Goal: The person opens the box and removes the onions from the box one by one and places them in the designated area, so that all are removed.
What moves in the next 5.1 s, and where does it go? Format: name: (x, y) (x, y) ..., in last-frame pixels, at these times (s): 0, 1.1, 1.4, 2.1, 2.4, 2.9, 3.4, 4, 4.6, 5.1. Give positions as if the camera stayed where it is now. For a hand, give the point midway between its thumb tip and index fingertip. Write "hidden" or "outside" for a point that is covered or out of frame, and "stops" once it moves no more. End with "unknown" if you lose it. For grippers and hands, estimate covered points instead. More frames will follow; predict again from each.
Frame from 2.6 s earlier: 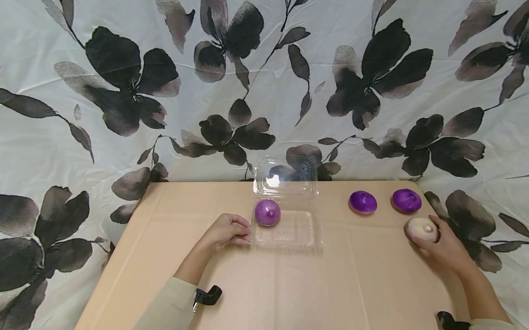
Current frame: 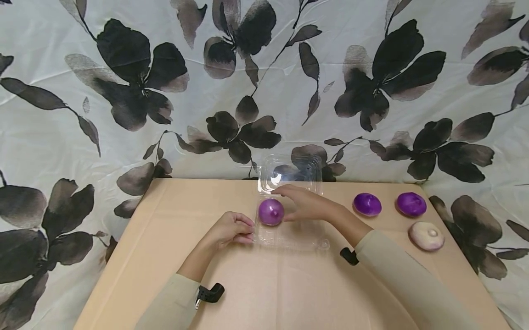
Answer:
light purple onion: (271, 212) (270, 218) (269, 220) (275, 216) (287, 210) (323, 208) (363, 218) (379, 234) stops
right hand: (276, 207) (266, 219) (265, 220) (271, 217) (284, 212) (321, 208) (362, 217) (378, 232) (382, 232) (382, 230)

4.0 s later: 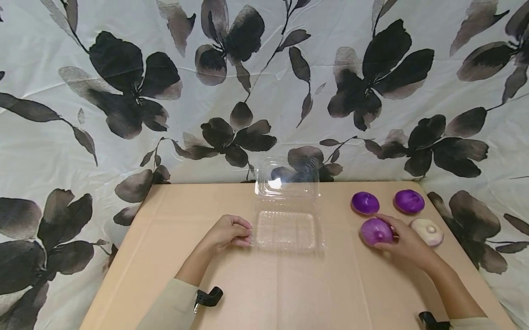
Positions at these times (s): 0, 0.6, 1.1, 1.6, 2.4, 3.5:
right hand: (375, 230) (380, 231) (380, 228) (380, 227) (380, 227) (382, 215)

